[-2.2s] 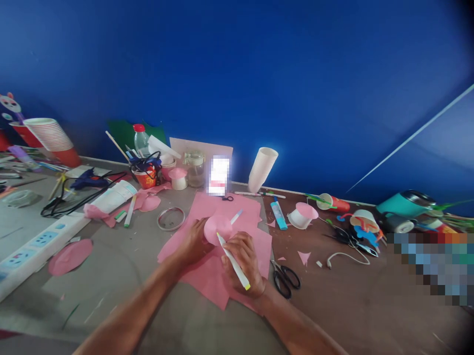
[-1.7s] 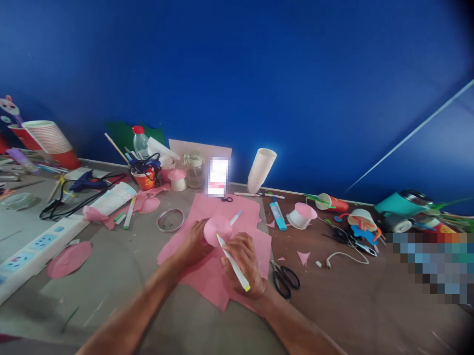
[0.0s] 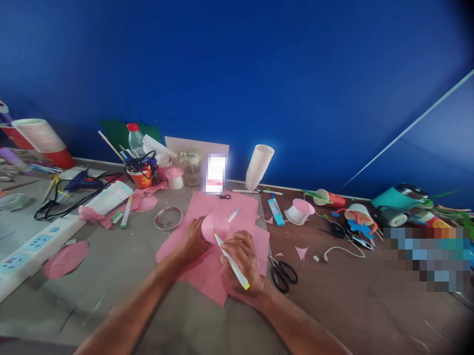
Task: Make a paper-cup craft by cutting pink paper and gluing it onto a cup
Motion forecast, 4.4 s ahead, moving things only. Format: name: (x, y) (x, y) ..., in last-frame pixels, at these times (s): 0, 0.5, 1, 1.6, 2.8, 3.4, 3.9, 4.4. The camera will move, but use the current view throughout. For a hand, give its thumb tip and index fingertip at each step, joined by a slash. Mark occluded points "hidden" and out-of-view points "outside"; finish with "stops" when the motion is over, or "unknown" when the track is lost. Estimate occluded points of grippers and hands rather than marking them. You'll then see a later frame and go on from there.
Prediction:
right hand: (225, 256)/(220, 250) (225, 255)/(221, 250) (227, 254)/(223, 249) (228, 253)/(223, 248) (227, 252)/(222, 246) (233, 249)/(228, 242) stops

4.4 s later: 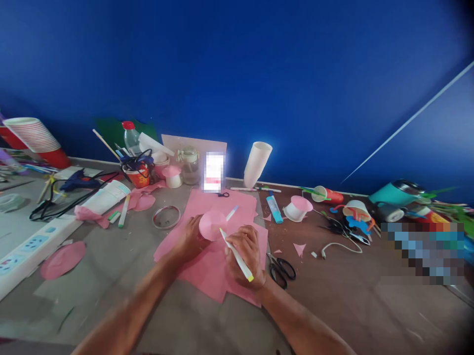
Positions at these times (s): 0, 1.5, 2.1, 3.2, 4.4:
right hand: (230, 248)/(226, 244) (230, 249)/(226, 246) (222, 255)/(219, 250) (226, 252)/(223, 249) (227, 252)/(223, 249)

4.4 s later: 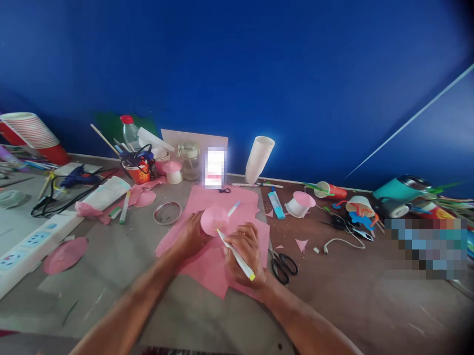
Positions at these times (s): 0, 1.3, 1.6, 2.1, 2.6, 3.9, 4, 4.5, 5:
white marker with yellow end: (236, 255) (244, 246) (245, 247) (246, 246) (245, 245) (246, 243) (246, 243) (251, 241) (235, 257)
left hand: (211, 228)/(212, 221) (210, 232)/(213, 216) (209, 232)/(213, 217) (210, 233)/(214, 216) (210, 232)/(213, 216) (212, 233)/(217, 216) (212, 233)/(217, 216) (210, 234)/(216, 216) (207, 227)/(207, 209)
right hand: (228, 248)/(224, 245) (238, 239)/(233, 235) (239, 239)/(234, 235) (238, 239)/(234, 236) (238, 238)/(235, 233) (239, 236)/(234, 234) (239, 236)/(235, 234) (244, 233)/(240, 234) (227, 253)/(222, 247)

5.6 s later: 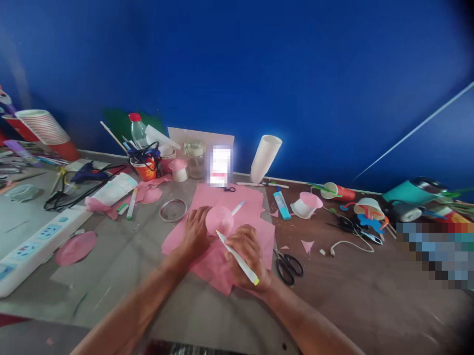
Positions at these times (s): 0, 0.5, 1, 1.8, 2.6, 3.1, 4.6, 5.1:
right hand: (229, 254)/(224, 247) (229, 253)/(224, 247) (230, 250)/(226, 246) (231, 250)/(226, 245) (230, 248)/(224, 244) (231, 248)/(225, 244) (234, 245)/(230, 242) (234, 245)/(230, 242)

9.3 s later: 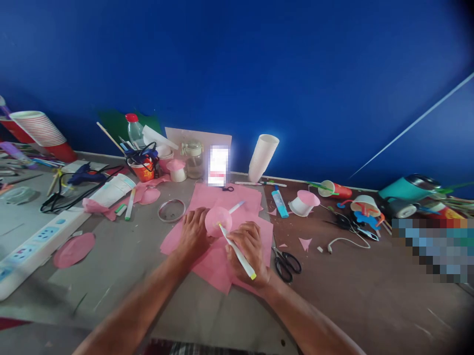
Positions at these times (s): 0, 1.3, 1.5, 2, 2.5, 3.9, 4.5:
white paper cup with pink cone top: (218, 222) (217, 222) (215, 221) (212, 219) (209, 216) hidden (224, 226)
white marker with yellow end: (238, 251) (238, 251) (242, 250) (244, 247) (246, 247) (242, 233) (241, 229)
right hand: (230, 245)/(225, 241) (231, 244)/(228, 240) (235, 242)/(230, 237) (237, 239)/(233, 234) (240, 240)/(236, 232) (229, 236)/(235, 216) (233, 236)/(234, 215)

